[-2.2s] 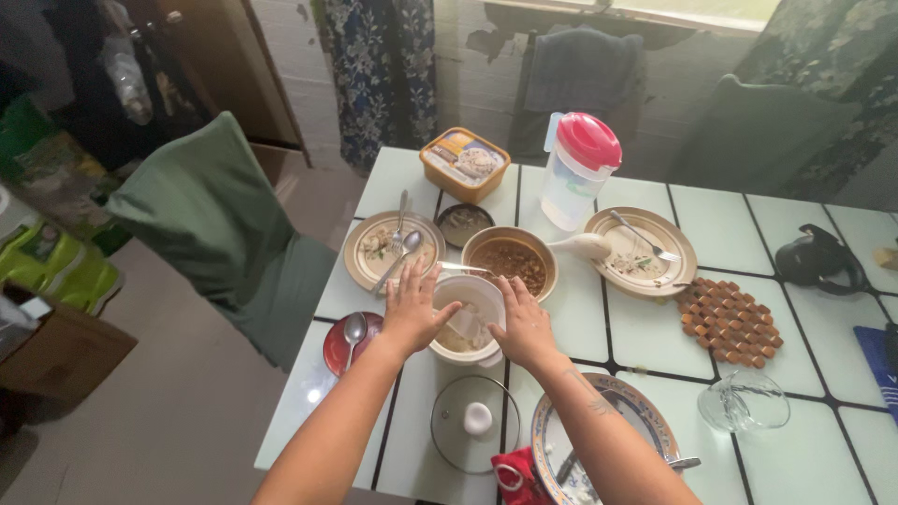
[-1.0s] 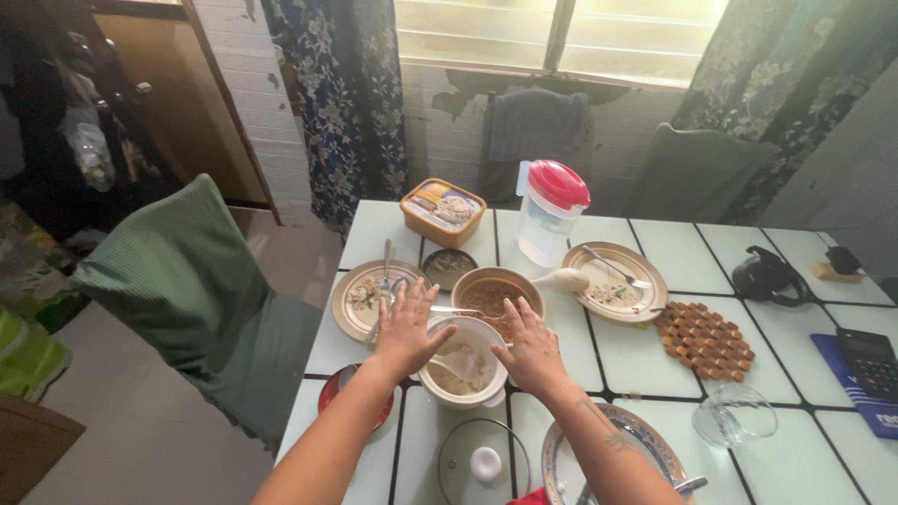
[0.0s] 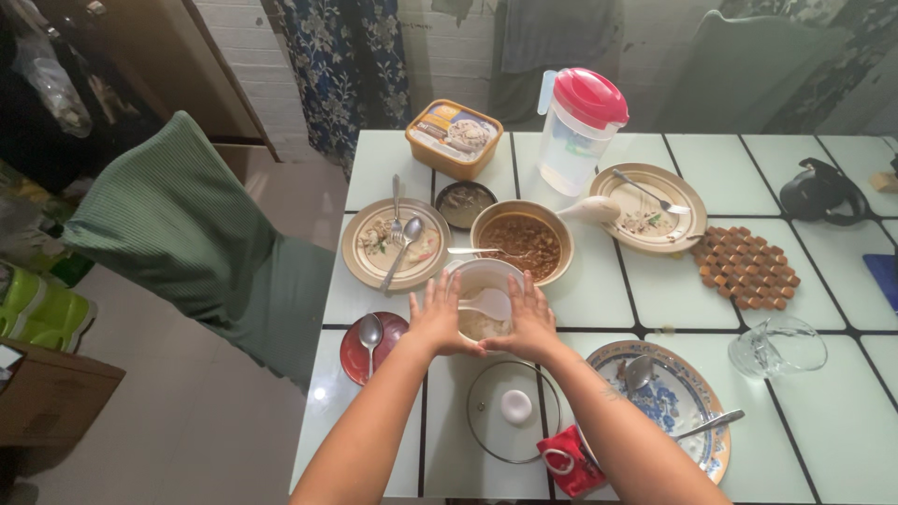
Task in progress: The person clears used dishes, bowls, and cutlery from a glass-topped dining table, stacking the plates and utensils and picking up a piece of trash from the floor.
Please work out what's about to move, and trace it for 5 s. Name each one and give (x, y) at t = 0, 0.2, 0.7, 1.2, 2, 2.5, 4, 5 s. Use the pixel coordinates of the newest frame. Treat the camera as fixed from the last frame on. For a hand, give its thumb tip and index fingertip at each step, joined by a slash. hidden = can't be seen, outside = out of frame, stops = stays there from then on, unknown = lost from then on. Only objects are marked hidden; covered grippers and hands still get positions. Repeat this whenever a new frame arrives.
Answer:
beige plate with green leaf motif: (647, 208) (647, 208) (647, 208) (647, 208) (647, 208) (647, 208) (647, 208) (680, 223)
metal fork: (652, 194) (652, 194) (652, 194) (652, 194) (652, 194) (652, 194) (652, 194) (682, 203)
white ceramic serving spoon: (591, 210) (591, 210) (591, 210) (591, 210) (591, 210) (591, 210) (591, 210) (620, 227)
left hand: (481, 358)/(453, 270) (479, 358)/(449, 270) (483, 355)/(453, 271) (483, 357)/(454, 273) (485, 357)/(456, 273) (485, 362)/(456, 275) (582, 345)/(578, 344) (590, 231)/(590, 232)
right hand: (483, 349)/(513, 275) (480, 348)/(509, 275) (484, 346)/(512, 273) (485, 347)/(512, 275) (486, 347)/(512, 275) (486, 340)/(517, 274) (655, 258)/(645, 263) (685, 271)/(687, 267)

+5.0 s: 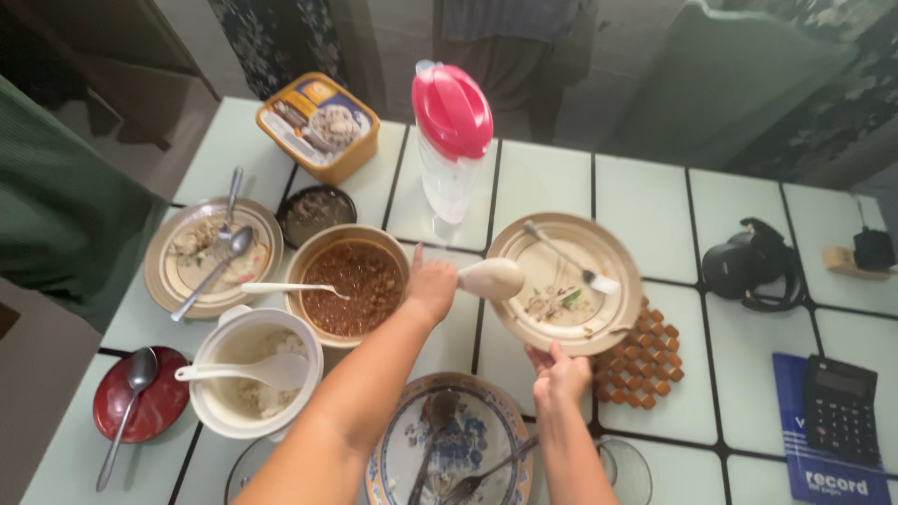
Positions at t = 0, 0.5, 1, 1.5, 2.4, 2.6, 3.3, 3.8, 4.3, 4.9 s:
beige plate with green leaf motif: (564, 283) (619, 310) (507, 449) outside (371, 493) outside outside outside outside outside
metal fork: (571, 258) (621, 280) (492, 411) outside outside outside outside outside outside outside
white ceramic serving spoon: (484, 278) (422, 364) hidden hidden (460, 503) stops
left hand: (445, 278)/(449, 277) (399, 402)/(393, 398) (388, 475)/(389, 459) (324, 499)/(374, 482) outside/(331, 495) outside/(338, 504) outside outside outside outside
right hand: (557, 343)/(565, 335) (637, 405)/(635, 386) outside outside/(534, 491) outside outside outside outside outside outside

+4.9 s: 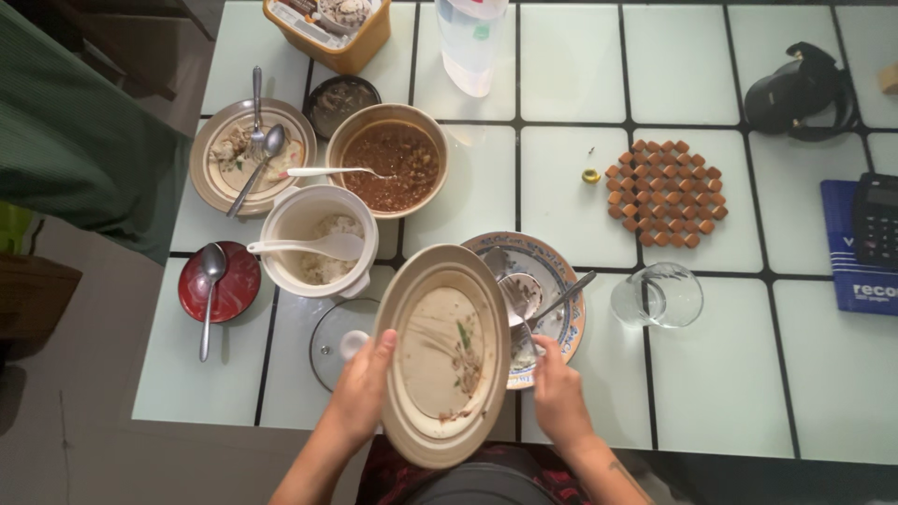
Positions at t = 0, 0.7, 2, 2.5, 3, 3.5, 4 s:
beige plate with green leaf motif: (442, 356) (353, 300) (432, 282) (495, 312) (495, 312) (495, 312) hidden
metal fork: (519, 316) (556, 370) hidden hidden hidden hidden (578, 405)
white ceramic serving spoon: (518, 299) (518, 299) (500, 320) (488, 305) stops
blue patterned plate with orange rim: (519, 309) (505, 313) (510, 320) (489, 302) (497, 296) stops
metal fork with dark handle: (550, 307) (550, 307) (554, 301) (539, 280) (539, 280) (539, 280) hidden
left hand: (385, 334)/(407, 344) (255, 322)/(304, 314) (401, 316)/(413, 320) (438, 320)/(411, 298) (431, 480)/(437, 459) (450, 500)/(456, 492) (445, 457)/(439, 436)
right hand: (538, 359)/(535, 338) (562, 341)/(561, 337) (571, 343)/(564, 335) (604, 345)/(611, 361) (610, 496)/(617, 504) (587, 493)/(590, 489) (569, 462)/(567, 456)

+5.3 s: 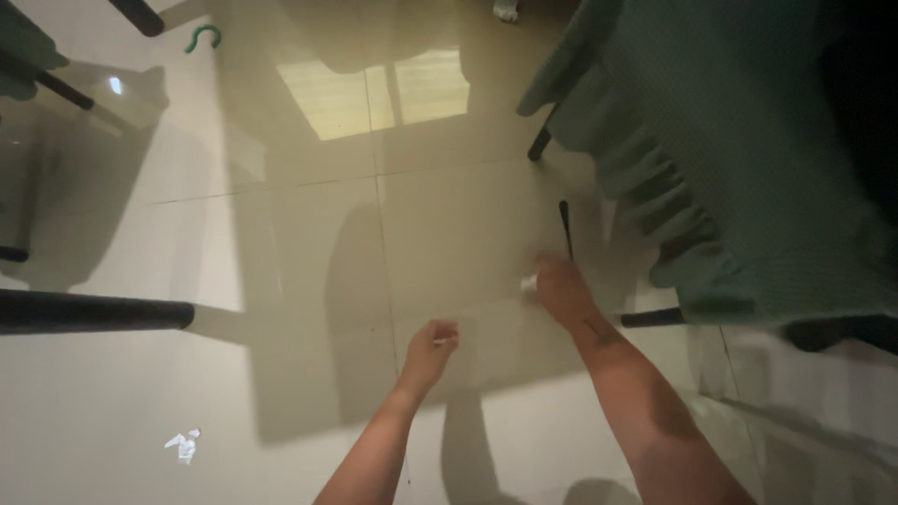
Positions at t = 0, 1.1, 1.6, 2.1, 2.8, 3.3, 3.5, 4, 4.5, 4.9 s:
metal fork: (567, 234) (580, 241) (536, 278) (484, 322) (474, 322) (327, 212) (62, 13) hidden hidden hidden
crumpled white tissue: (530, 285) (576, 283) (511, 334) (576, 232) (538, 384) (355, 481) outside hidden outside hidden
left hand: (453, 341)/(453, 328) (457, 330)/(456, 317) (471, 322)/(482, 293) (462, 352)/(454, 330) (442, 348)/(443, 338) (300, 424)/(301, 415) outside/(143, 481) unknown
right hand: (551, 274)/(549, 266) (573, 278)/(581, 270) (521, 324)/(515, 314) (584, 228)/(587, 214) (545, 369)/(542, 348) (374, 423)/(357, 377) (321, 485)/(279, 367) unknown

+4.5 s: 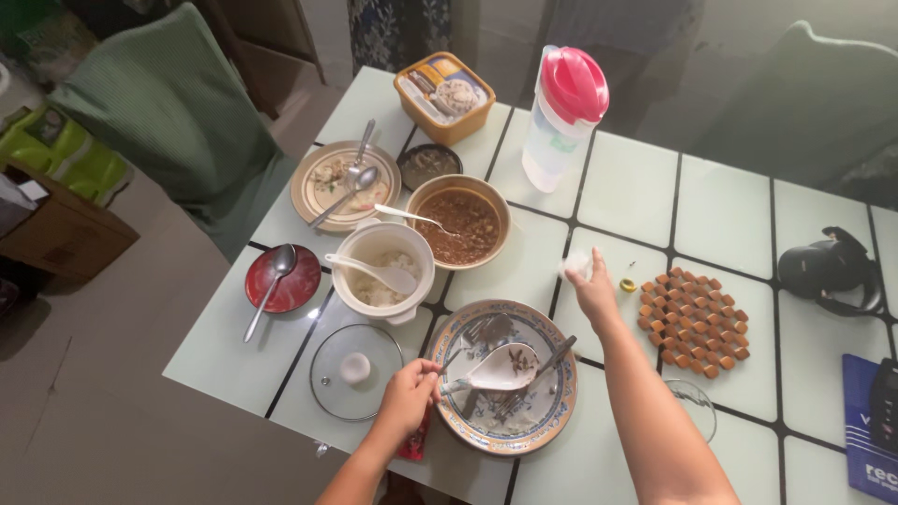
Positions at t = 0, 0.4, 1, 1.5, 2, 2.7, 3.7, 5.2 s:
metal fork: (452, 361) (466, 335) (468, 333) (474, 319) (474, 319) (474, 319) hidden hidden
white ceramic serving spoon: (497, 370) (494, 380) (498, 381) (476, 380) (464, 373) (501, 370) (500, 377) (500, 377)
metal fork with dark handle: (549, 365) (544, 369) (558, 410) (524, 407) (515, 410) (534, 387) (527, 406) (527, 406)
crumpled white tissue: (577, 265) (590, 232) stops
beige plate with food scraps: (345, 185) (345, 185) (345, 185) (345, 185) (345, 185) (345, 185) (345, 185) (315, 191)
shiny metal fork: (361, 151) (361, 151) (361, 151) (361, 151) (361, 151) (361, 151) (361, 151) (325, 162)
shiny metal spoon: (345, 195) (345, 195) (345, 195) (345, 195) (345, 195) (345, 195) (345, 195) (326, 208)
small black bowl: (428, 167) (428, 167) (428, 167) (428, 167) (428, 167) (428, 167) (428, 167) (406, 165)
left hand: (434, 374)/(441, 371) (445, 354)/(441, 354) (451, 378)/(448, 357) (448, 366)/(443, 352) (434, 370)/(434, 353) (474, 405)/(471, 384) (367, 186)/(376, 182) (266, 200)/(266, 198)
right hand: (570, 269)/(594, 247) (551, 348)/(548, 342) (585, 396)/(591, 395) (541, 424)/(545, 425) (526, 419)/(528, 415) (535, 423)/(535, 418) (466, 220)/(471, 218) (436, 166)/(439, 165)

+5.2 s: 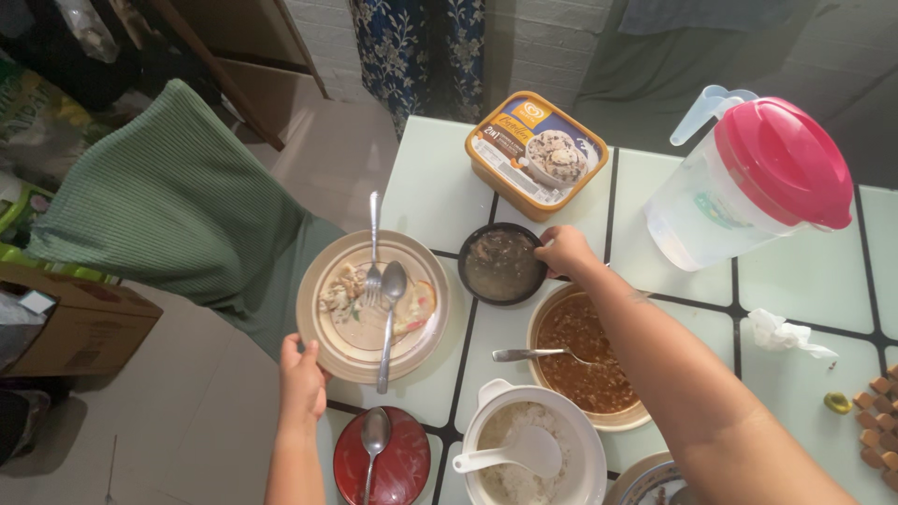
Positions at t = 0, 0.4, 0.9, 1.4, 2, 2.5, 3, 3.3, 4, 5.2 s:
beige plate with food scraps: (373, 306) (350, 306) (416, 326) (524, 413) outside outside outside outside outside (755, 500)
shiny metal fork: (373, 250) (348, 244) (434, 253) (556, 329) (635, 453) (669, 495) outside outside outside outside
shiny metal spoon: (389, 320) (368, 319) (429, 342) (525, 423) outside outside outside outside outside outside
small black bowl: (502, 264) (507, 255) (713, 363) (799, 467) outside outside (810, 482) (832, 475) stops
left hand: (313, 341)/(312, 332) (288, 351)/(284, 341) (331, 363)/(327, 348) (422, 442)/(419, 422) outside outside outside outside outside outside
right hand: (540, 254)/(541, 248) (550, 242)/(547, 234) (764, 354)/(754, 341) (847, 469)/(837, 450) outside outside (818, 480)/(817, 477) (826, 485)/(836, 488) outside outside

